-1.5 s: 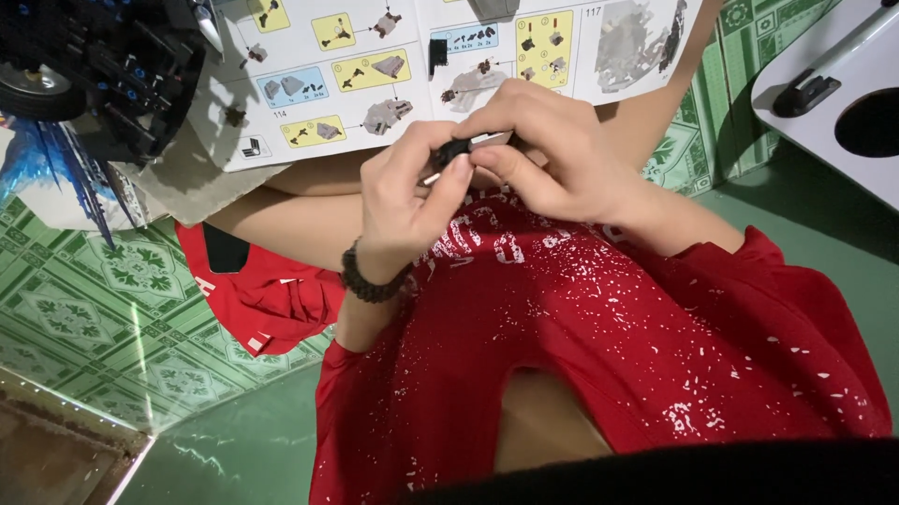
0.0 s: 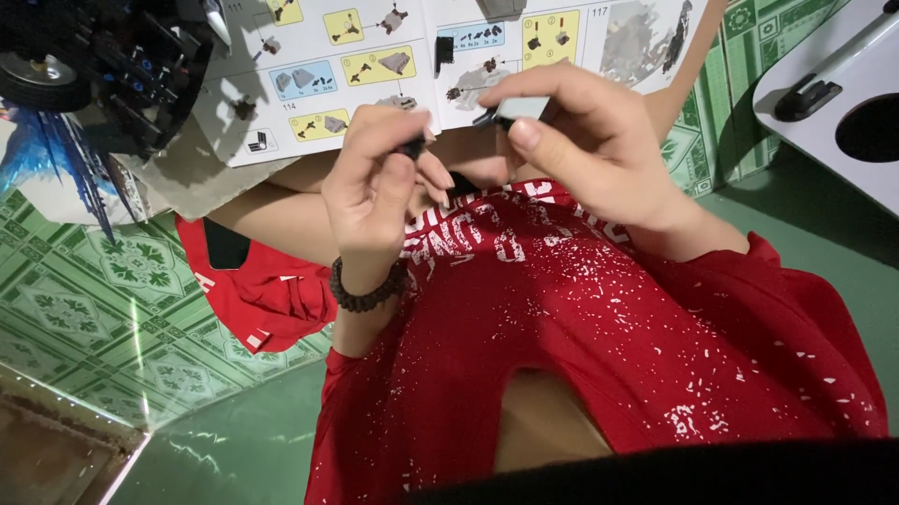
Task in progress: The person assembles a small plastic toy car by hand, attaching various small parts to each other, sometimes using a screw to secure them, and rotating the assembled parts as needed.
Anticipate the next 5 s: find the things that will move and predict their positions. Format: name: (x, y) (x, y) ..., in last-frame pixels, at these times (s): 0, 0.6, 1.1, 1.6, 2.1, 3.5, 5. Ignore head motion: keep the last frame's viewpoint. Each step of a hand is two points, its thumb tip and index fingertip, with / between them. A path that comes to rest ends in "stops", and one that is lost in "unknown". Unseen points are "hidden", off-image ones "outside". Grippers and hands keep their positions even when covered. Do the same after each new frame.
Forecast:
small black connector with white rods: (413, 146) (435, 151) (436, 154) (437, 160) (445, 158) (380, 128) (383, 152)
small grey and black wedge piece: (517, 111) (494, 130) (496, 136) (493, 141) (488, 146) (411, 101) (410, 124)
large grey toy car panel assembly: (497, 6) (497, 6) (497, 6) (497, 6) hidden (554, 1) (474, 82)
left hand: (412, 156)/(420, 119) (461, 167)/(431, 114) (458, 171)/(422, 122) (455, 174)/(424, 128) (465, 176)/(433, 128) (411, 121)/(405, 98) (418, 141)/(395, 109)
right hand: (515, 137)/(490, 100) (494, 153)/(477, 117) (496, 159)/(478, 128) (493, 167)/(476, 132) (484, 170)/(469, 146) outside (508, 102)/(525, 18)

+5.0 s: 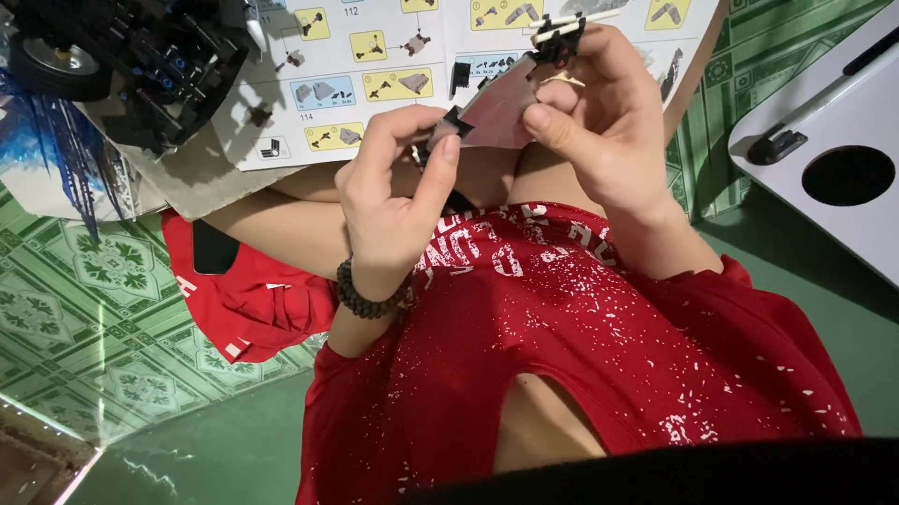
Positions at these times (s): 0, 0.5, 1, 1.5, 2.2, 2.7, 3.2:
small black connector with white rods: (420, 153) (420, 156) (421, 160) hidden hidden hidden (501, 214)
large grey toy car panel assembly: (511, 95) (500, 99) (490, 107) (489, 104) (518, 168) (531, 138) (615, 183)
left hand: (454, 145)/(436, 114) (444, 147)/(446, 113) (461, 141)/(453, 109) (457, 128)/(452, 110) (494, 172)/(490, 156) (485, 171)/(491, 122) (472, 82)/(477, 63)
right hand: (534, 117)/(557, 44) (525, 118)/(544, 51) (511, 130)/(541, 56) (489, 134)/(532, 27) (501, 186)/(497, 161) (522, 154)/(509, 131) (610, 182)/(608, 178)

